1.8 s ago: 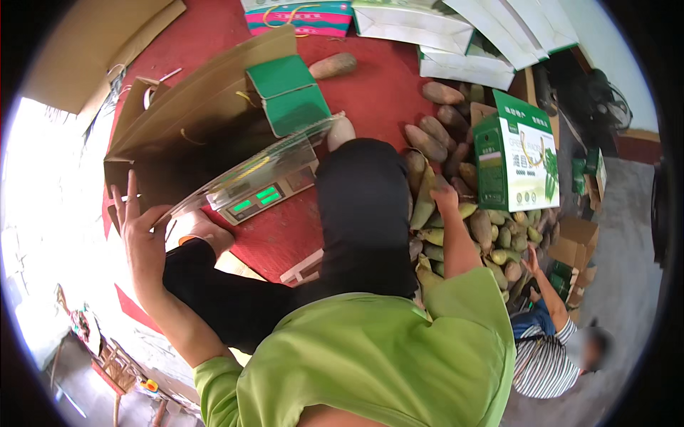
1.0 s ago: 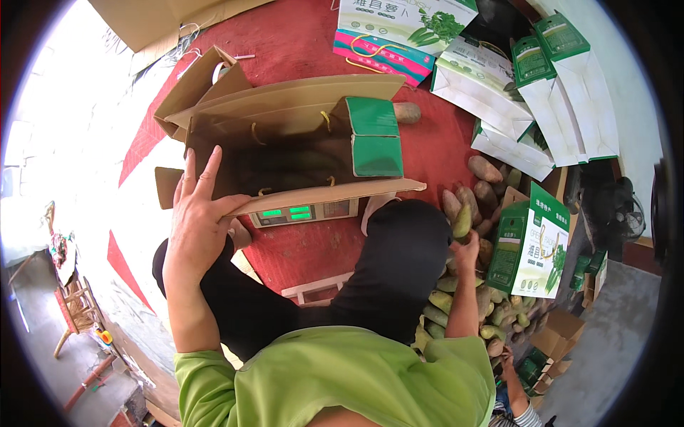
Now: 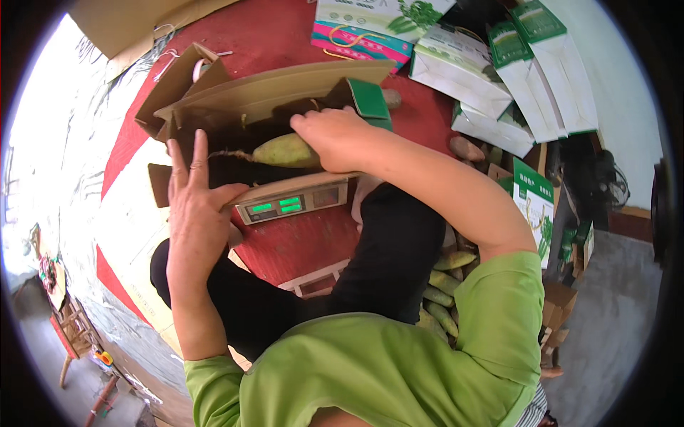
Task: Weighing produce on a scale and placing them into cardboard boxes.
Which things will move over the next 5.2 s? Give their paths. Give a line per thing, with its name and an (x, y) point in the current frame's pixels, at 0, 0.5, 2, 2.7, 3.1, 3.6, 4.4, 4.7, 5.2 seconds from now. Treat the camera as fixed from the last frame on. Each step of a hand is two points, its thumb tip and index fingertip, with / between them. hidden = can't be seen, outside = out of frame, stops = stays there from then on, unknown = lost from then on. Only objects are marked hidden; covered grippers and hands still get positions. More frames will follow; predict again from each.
green radish: hidden hidden (457, 252) (486, 155) (319, 97) (298, 140) stops
pale green radish: hidden (430, 320) (430, 320) (430, 320) (430, 320) (430, 320) (430, 320) (421, 314) (417, 313)
left hand: (222, 209)/(239, 185) (217, 193)/(227, 183) (216, 201)/(227, 188) (226, 208)/(240, 189) (228, 203)/(237, 187) (220, 199)/(232, 183) (209, 184)/(215, 165) (202, 181)/(208, 165) (213, 187)/(207, 142)
right hand: (324, 152)/(304, 132) (395, 141)/(382, 106) (448, 249)/(457, 258) (491, 170)/(514, 150) (330, 133)/(329, 73) (339, 111)/(330, 76) (450, 267)/(456, 260) (415, 307)/(423, 296) (417, 313)/(426, 298)

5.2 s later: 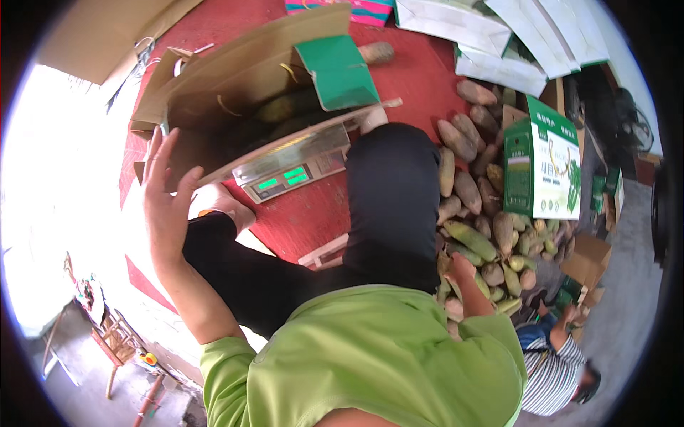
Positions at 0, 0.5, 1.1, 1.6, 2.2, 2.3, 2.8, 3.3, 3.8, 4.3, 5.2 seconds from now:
pale green radish: (445, 275) (489, 154) (272, 84) (288, 106) (288, 106) (288, 106) (288, 106) (288, 106) (288, 106) hidden hidden
slender green radish: hidden hidden hidden (444, 277) (444, 277) (445, 277) (448, 267) (451, 256) (496, 81) (255, 114) (255, 114)
left hand: (192, 170)/(177, 130) (203, 181)/(177, 131) (214, 178)/(168, 125) (190, 165)/(163, 125) (163, 161)/(143, 133) (167, 162)/(146, 133) (179, 162)/(152, 130) (200, 184)/(153, 129) (208, 189)/(156, 131) (192, 180)/(154, 128) (161, 154)/(144, 128)
right hand: (446, 275)/(455, 258) (494, 163)/(512, 144) (269, 81)/(289, 33) (460, 140)/(462, 132) (439, 249)/(446, 249) (438, 255)/(445, 250) (433, 259)/(437, 252) (452, 249)/(455, 238) (530, 110)/(554, 90) (412, 61)/(418, 35) (449, 240)/(451, 235)

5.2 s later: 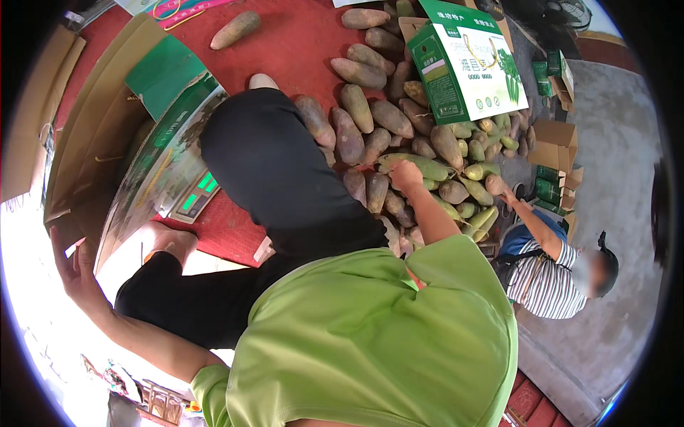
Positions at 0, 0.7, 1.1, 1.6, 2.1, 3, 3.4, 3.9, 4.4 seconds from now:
green radish with long root: (419, 167) (403, 162) (403, 160) (339, 11) (121, 139) (138, 152) (138, 152) hidden hidden
dark green radish: hidden hidden hidden hidden hidden hidden hidden (416, 183) (428, 170)
left hand: (77, 242)/(57, 228) (84, 246)/(54, 232) (98, 245)/(60, 227) (115, 252)/(58, 230) (108, 245)/(57, 227) (67, 255)/(54, 246) (69, 256)/(58, 243) stops
right hand: (392, 174)/(393, 169) (411, 172)/(409, 153) (412, 166)/(411, 149) (334, 37)/outside (111, 156)/(83, 128) (317, 56)/(316, 49) (318, 61)/(320, 56) (404, 148)/(406, 141) (405, 186)/(399, 177)

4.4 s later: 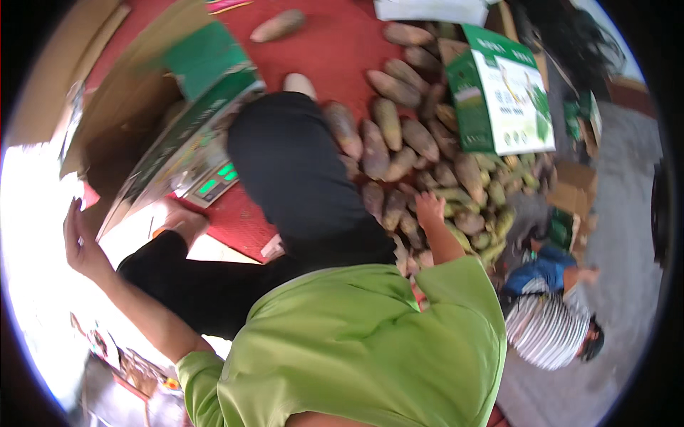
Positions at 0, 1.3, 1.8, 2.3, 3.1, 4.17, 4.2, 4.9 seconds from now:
green and white cardboard gift box: (160, 117) (160, 117) (160, 117) (160, 117) (163, 120) (91, 198) (88, 210) (220, 356)
dark green radish: (449, 197) (63, 124) (113, 178) (113, 178) (113, 178) hidden hidden hidden
left hand: (78, 214)/(75, 198) (130, 207)/(78, 173) (105, 197)/(75, 179) (92, 196)/(77, 184) (145, 197)/(127, 179) (92, 285)/(91, 285) (94, 296)/(93, 297) (232, 398)/(233, 398)
right hand: (423, 209)/(420, 199) (92, 137)/(65, 85) (134, 24)/(133, 8) outside (155, 29)/(150, 3) (31, 180)/(28, 174) (30, 196)/(27, 190) (188, 353)/(184, 350)

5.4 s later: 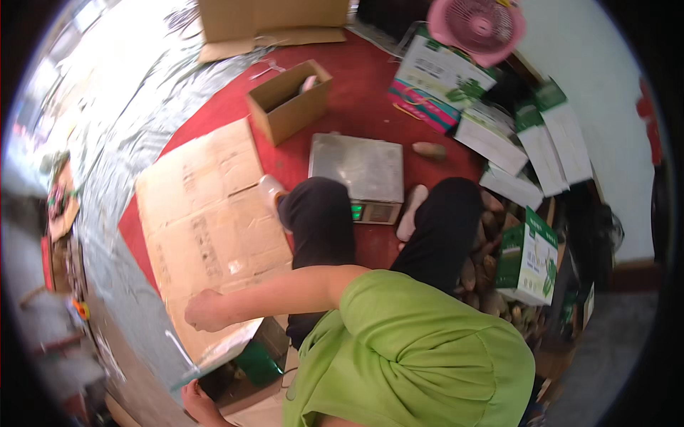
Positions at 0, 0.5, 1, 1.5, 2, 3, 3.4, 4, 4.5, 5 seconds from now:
green and white cardboard gift box: (527, 259) (527, 259) (527, 259) (538, 258) (536, 258) (500, 169) (437, 116) (390, 141) (393, 141) (384, 144)
left hand: (199, 385)/(197, 380) (225, 268)/(227, 261) (366, 153)/(371, 149) (398, 152)/(402, 151) (391, 154)/(393, 152) (395, 148)/(400, 123) (383, 175)/(390, 144) (371, 160)/(370, 160) (362, 156)/(365, 154) (355, 154)/(357, 151)
right hand: (205, 323)/(208, 321) (351, 111)/(344, 112) (486, 225)/(497, 223) (494, 235)/(507, 243) (513, 238)/(514, 244) (570, 203)/(560, 205) (505, 122)/(499, 132) (446, 156)/(442, 160) (477, 244)/(474, 246) (430, 322)/(429, 323)

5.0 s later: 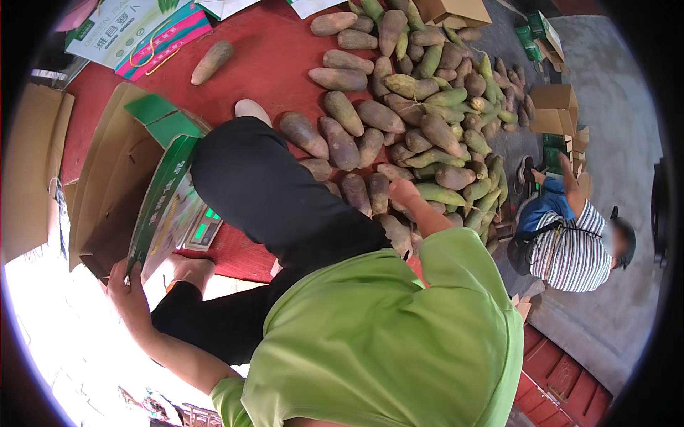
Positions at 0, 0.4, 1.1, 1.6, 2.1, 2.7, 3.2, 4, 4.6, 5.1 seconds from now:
green radish: (440, 194) (445, 194) (290, 114) (71, 167) hidden hidden hidden hidden hidden hidden
long green radish with pale end: (434, 159) (434, 159) (434, 159) (434, 159) (434, 159) (434, 159) (434, 159) (423, 153) (245, 41) (71, 258)
right hand: (393, 190)/(393, 191) (419, 189)/(419, 185) (354, 107)/(352, 76) (54, 235)/(20, 207) (135, 244)/(113, 230) (392, 127)/(388, 119) (409, 165)/(409, 170) (421, 148)/(408, 157) (311, 67)/(304, 67) (138, 172)/(133, 156)

